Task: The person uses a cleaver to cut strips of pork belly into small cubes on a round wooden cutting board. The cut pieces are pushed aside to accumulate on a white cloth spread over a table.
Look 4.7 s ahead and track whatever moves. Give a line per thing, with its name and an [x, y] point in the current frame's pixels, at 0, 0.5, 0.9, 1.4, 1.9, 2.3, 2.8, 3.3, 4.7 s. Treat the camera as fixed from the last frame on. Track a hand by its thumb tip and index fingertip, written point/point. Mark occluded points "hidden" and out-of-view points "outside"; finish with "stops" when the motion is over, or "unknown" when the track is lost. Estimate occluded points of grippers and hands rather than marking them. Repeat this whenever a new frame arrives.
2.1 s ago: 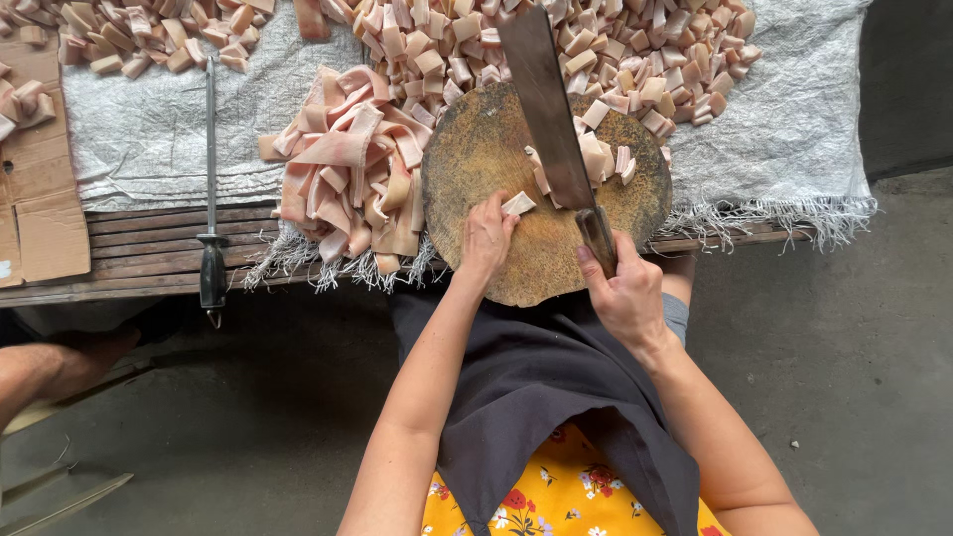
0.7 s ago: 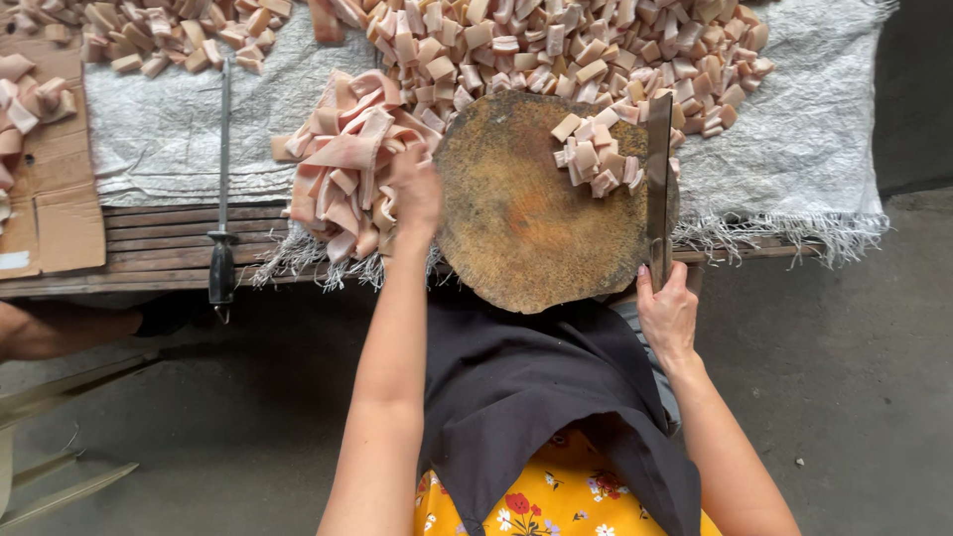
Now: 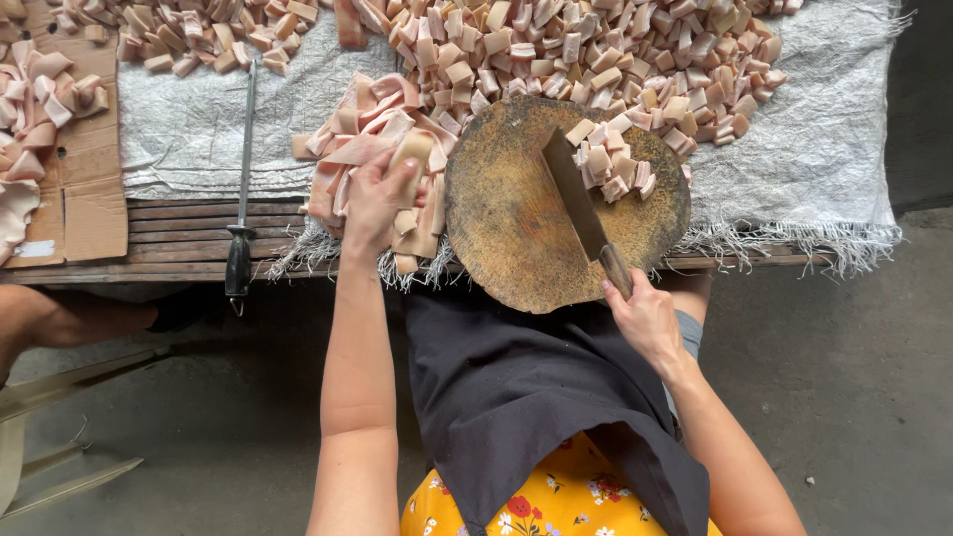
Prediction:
cleaver: [582, 211] [624, 200] [599, 176] [572, 183] [610, 133] [591, 138] [567, 178] [542, 201] [560, 192]
pork belly strip: [412, 161] [550, 215] [527, 219] [521, 218] [520, 223] [521, 217] [517, 220] [509, 225] [526, 216]
left hand: [412, 167]/[417, 153] [493, 242]/[522, 224] [481, 239]/[477, 228] [471, 237]/[468, 230] [475, 236]/[472, 227] [476, 235]/[474, 228] [476, 236]/[474, 229] [475, 234]/[473, 226] [508, 216]/[502, 210]
right hand: [604, 280]/[620, 277] [638, 277]/[657, 274] [614, 264]/[631, 256] [593, 257]/[616, 258] [617, 240]/[634, 237] [617, 249]/[635, 235] [591, 255]/[609, 241] [565, 268]/[588, 260] [582, 264]/[601, 262]

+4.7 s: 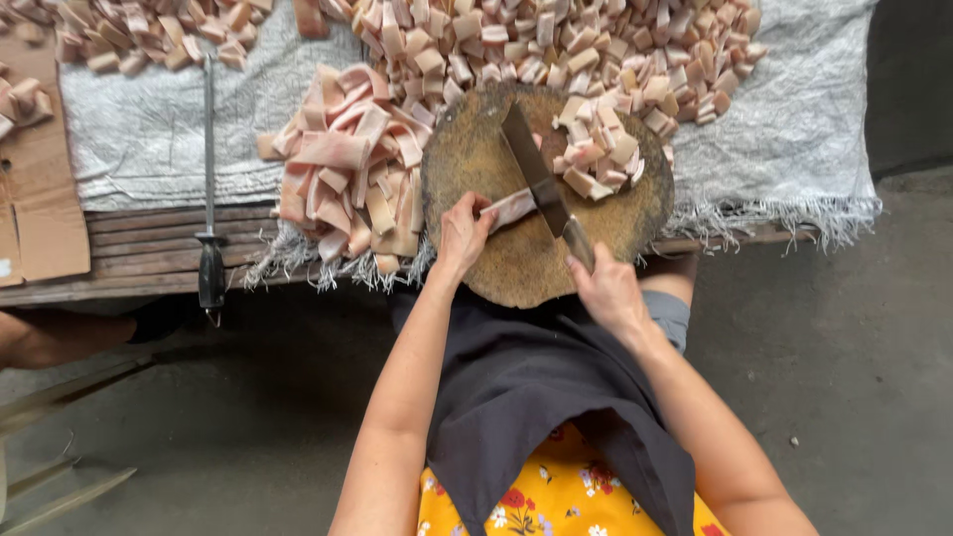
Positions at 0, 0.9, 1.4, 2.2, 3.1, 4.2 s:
cleaver: [542, 183] [561, 129] [540, 183] [580, 180] [578, 178] [549, 186]
pork belly strip: hidden hidden hidden [398, 200] [522, 210] [507, 218]
left hand: [490, 210]/[484, 204] [505, 206]/[504, 196] [505, 211]/[500, 200] [418, 222]/[407, 212] [479, 236]/[500, 222] [478, 221]/[475, 217]
right hand: [568, 256]/[588, 252] [589, 251]/[605, 236] [572, 256]/[581, 264] [602, 253]/[617, 252] [599, 263]/[616, 259] [575, 255]/[594, 247]

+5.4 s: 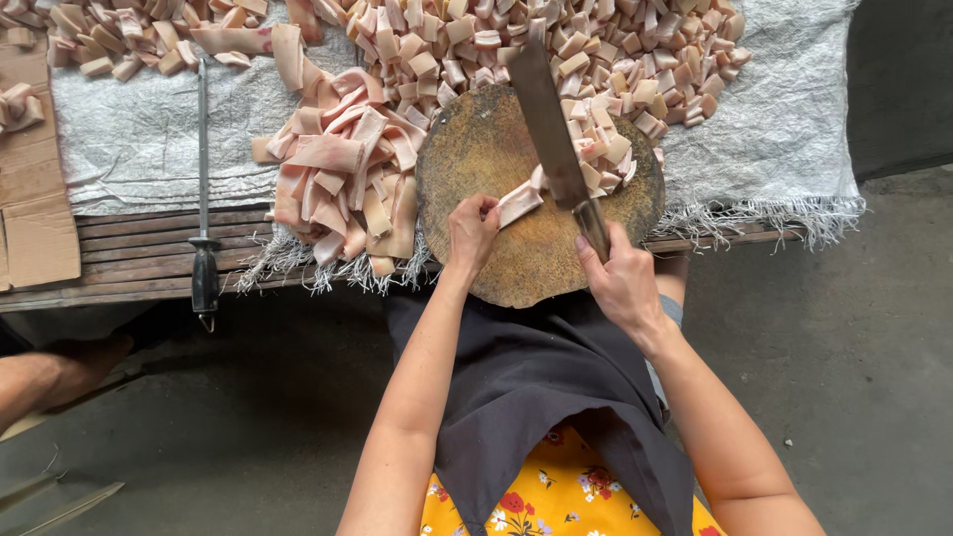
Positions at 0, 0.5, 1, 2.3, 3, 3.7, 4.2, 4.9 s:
cleaver: [555, 141] [535, 195] [541, 132] [569, 189] [577, 180] [537, 185] [572, 153] [560, 172]
pork belly strip: hidden hidden hidden [358, 210] [513, 188] [507, 216] [521, 203] [513, 206]
left hand: [495, 208]/[494, 201] [494, 207]/[492, 203] [488, 204]/[486, 194] [361, 216]/[361, 213] [477, 201]/[476, 194] [470, 228]/[464, 224] [486, 213]/[481, 209] [488, 216]/[483, 210]
right hand: [580, 240]/[594, 226] [567, 263]/[588, 258] [566, 257]/[580, 245] [599, 259]/[619, 256] [593, 258]/[611, 253] [567, 258]/[587, 247] [595, 237]/[611, 225] [586, 247]/[603, 246]

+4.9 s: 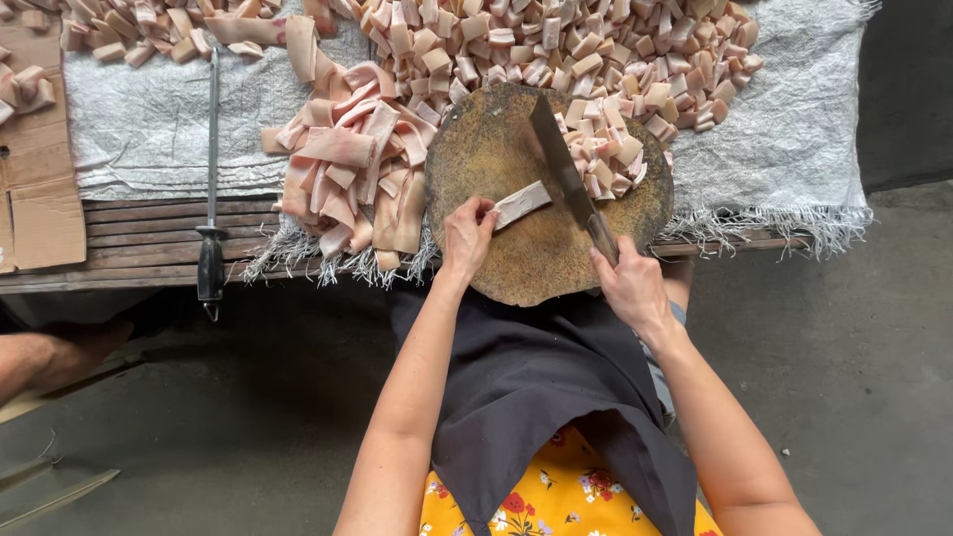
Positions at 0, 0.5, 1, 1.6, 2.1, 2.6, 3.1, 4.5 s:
cleaver: [567, 171] [539, 188] [560, 118] [562, 137] [513, 184] [529, 186] [562, 188] [587, 182]
long curled pork belly strip: [410, 213] [410, 213] [410, 213] [410, 213] [410, 213] [410, 213] [403, 203] [474, 203]
left hand: [493, 213]/[489, 208] [493, 210]/[491, 204] [506, 206]/[503, 202] [507, 194]/[505, 190] [511, 209]/[504, 195] [436, 207]/[428, 188] [414, 230]/[394, 222] [467, 182]/[463, 166]
right hand: [591, 247]/[608, 246] [567, 260]/[589, 255] [584, 247]/[598, 230] [591, 244]/[608, 233] [546, 258]/[570, 249] [565, 274]/[581, 266] [593, 259]/[609, 257] [601, 257]/[617, 262]

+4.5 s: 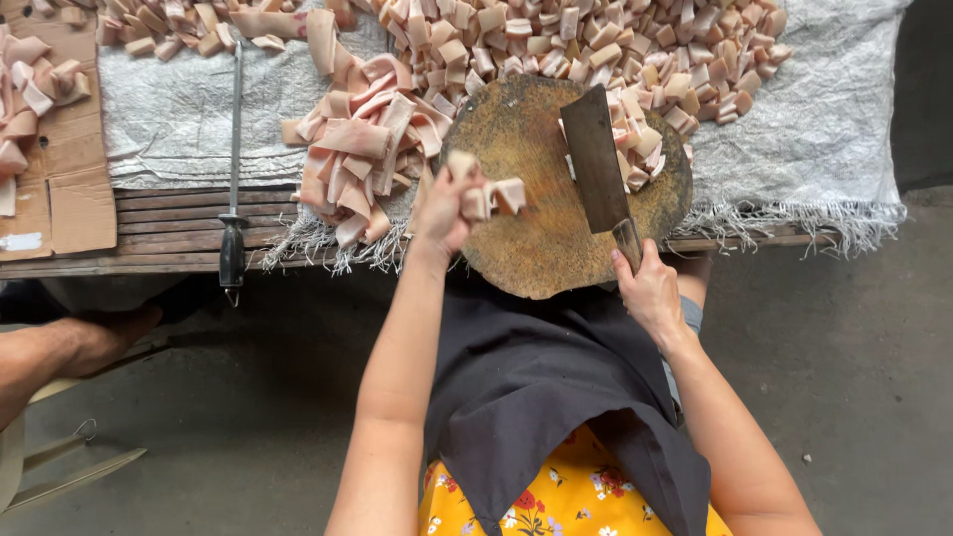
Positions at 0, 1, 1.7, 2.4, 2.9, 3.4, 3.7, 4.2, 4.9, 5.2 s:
cleaver: [600, 173] [594, 162] [493, 131] [567, 165] [533, 227] [502, 169] [502, 147] [578, 184] [598, 204] [600, 202]
long curled pork belly strip: [484, 194] [495, 189] [423, 199] [499, 201] [491, 196] [494, 196] [482, 200] [469, 182] [463, 194] [463, 194]
pork belly strip: hidden hidden [552, 81] [552, 81] [552, 81] [552, 81] [552, 81] [552, 81] [569, 99] [577, 98]
left hand: [477, 173]/[474, 157] [463, 219]/[453, 197] [416, 198]/[410, 180] [489, 208]/[485, 209] [474, 191]/[477, 168] [478, 194]/[482, 179] [470, 182]/[470, 172] [429, 148]/[452, 151] [537, 141]/[515, 128] [552, 149]/[544, 138]
right hand: [614, 249]/[631, 254] [609, 246]/[625, 246] [526, 192]/[546, 185] [595, 257]/[609, 256] [580, 296]/[601, 287] [539, 238]/[559, 229] [534, 218]/[554, 209] [599, 271]/[613, 262] [610, 287]/[628, 277] [609, 287]/[627, 279]

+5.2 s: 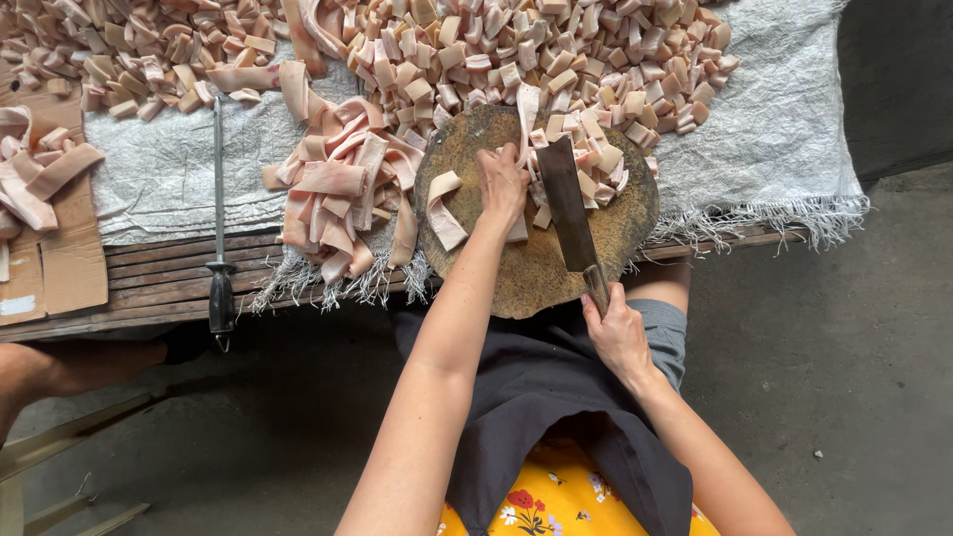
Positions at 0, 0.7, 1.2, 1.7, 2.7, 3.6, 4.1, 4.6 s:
cleaver: [570, 216] [543, 225] [584, 191] [569, 153] [566, 133] [535, 162] [558, 192] [528, 183]
pork belly strip: [527, 122] [432, 187] [538, 199] [506, 216] [490, 242] [507, 224] [492, 208] [501, 206]
left hand: [523, 168]/[515, 158] [425, 179]/[423, 185] [499, 205]/[498, 200] [472, 233]/[468, 230] [471, 242]/[468, 237] [481, 233]/[476, 230] [484, 220]/[482, 216] [490, 213]/[485, 210]
right hand: [585, 296]/[602, 287] [578, 296]/[595, 280] [608, 263]/[625, 256] [599, 252]/[616, 238] [594, 257]/[612, 243] [564, 264]/[586, 246] [585, 257]/[600, 254] [558, 251]/[579, 238]

